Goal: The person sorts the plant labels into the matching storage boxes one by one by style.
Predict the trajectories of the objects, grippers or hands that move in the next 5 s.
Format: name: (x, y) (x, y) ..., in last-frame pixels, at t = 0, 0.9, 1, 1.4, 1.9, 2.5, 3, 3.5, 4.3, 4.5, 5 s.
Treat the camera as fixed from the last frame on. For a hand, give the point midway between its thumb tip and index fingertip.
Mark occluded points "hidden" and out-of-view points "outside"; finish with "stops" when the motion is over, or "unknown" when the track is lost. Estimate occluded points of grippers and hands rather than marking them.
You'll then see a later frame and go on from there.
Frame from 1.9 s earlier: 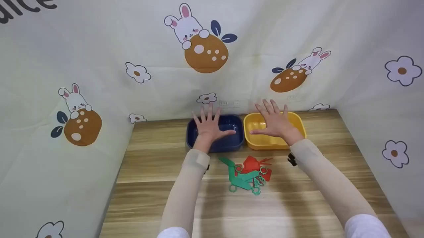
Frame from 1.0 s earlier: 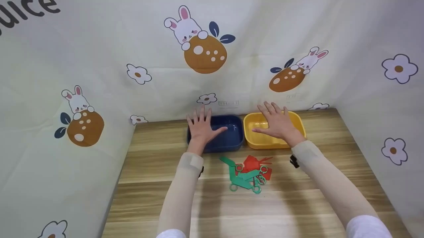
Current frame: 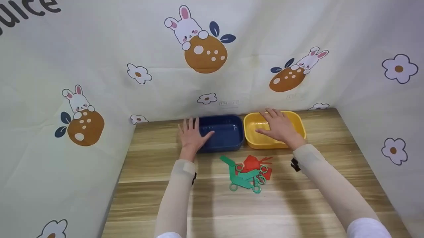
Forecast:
right hand: (255, 123) (252, 127) (252, 128) (248, 131) (238, 141) (227, 155) (223, 162) (223, 165) (226, 163) (228, 163) (230, 164)

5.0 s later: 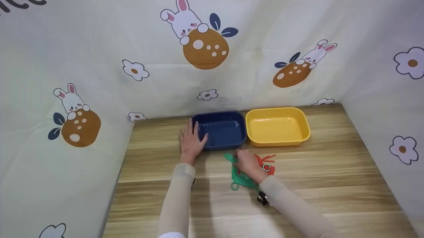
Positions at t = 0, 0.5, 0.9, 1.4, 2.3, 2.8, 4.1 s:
green plant label with ring: (232, 159) (231, 160) (231, 158) (233, 150) (231, 138) (229, 136) (227, 134)
right hand: (232, 163) (231, 164) (232, 159) (234, 153) (230, 139) (228, 137) (234, 134)

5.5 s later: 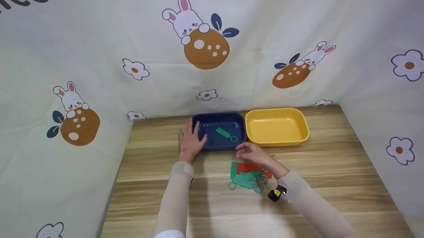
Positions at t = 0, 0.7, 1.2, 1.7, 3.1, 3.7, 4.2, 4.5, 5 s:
right hand: (234, 155) (236, 168) (238, 178) (239, 183) (240, 182) (239, 183) (240, 178) (242, 176) (244, 173)

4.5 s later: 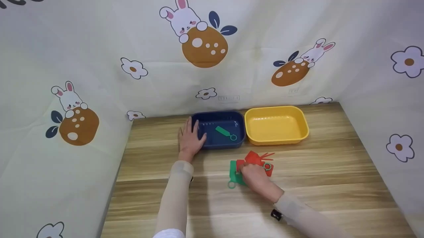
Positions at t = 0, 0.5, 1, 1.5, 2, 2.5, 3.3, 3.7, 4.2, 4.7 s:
green plant label with ring: (240, 174) (242, 171) (243, 170) (244, 168) (244, 164) (245, 161) (245, 159) (245, 156) (243, 151) (240, 145)
right hand: (242, 174) (244, 172) (243, 169) (243, 168) (242, 164) (243, 160) (243, 158) (243, 154) (241, 148) (238, 141)

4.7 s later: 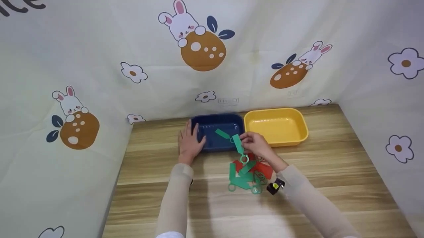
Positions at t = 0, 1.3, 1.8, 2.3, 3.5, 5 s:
green plant label with ring: (240, 147) (230, 133) (224, 141) stops
right hand: (238, 144) (231, 130) (229, 131) (228, 133) (236, 156) (242, 168)

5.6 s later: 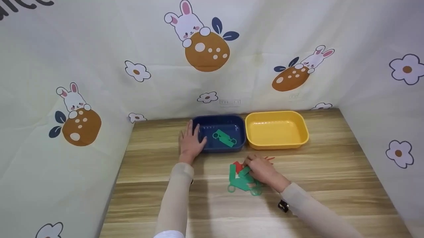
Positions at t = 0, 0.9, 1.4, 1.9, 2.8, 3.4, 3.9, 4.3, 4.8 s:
green plant label with ring: (246, 171) (245, 171) (243, 168) (240, 163) (229, 139) (223, 133) (222, 134) (222, 138) (223, 146)
right hand: (244, 170) (243, 167) (241, 168) (240, 162) (227, 139) (222, 131) (221, 137) (222, 141) (221, 143)

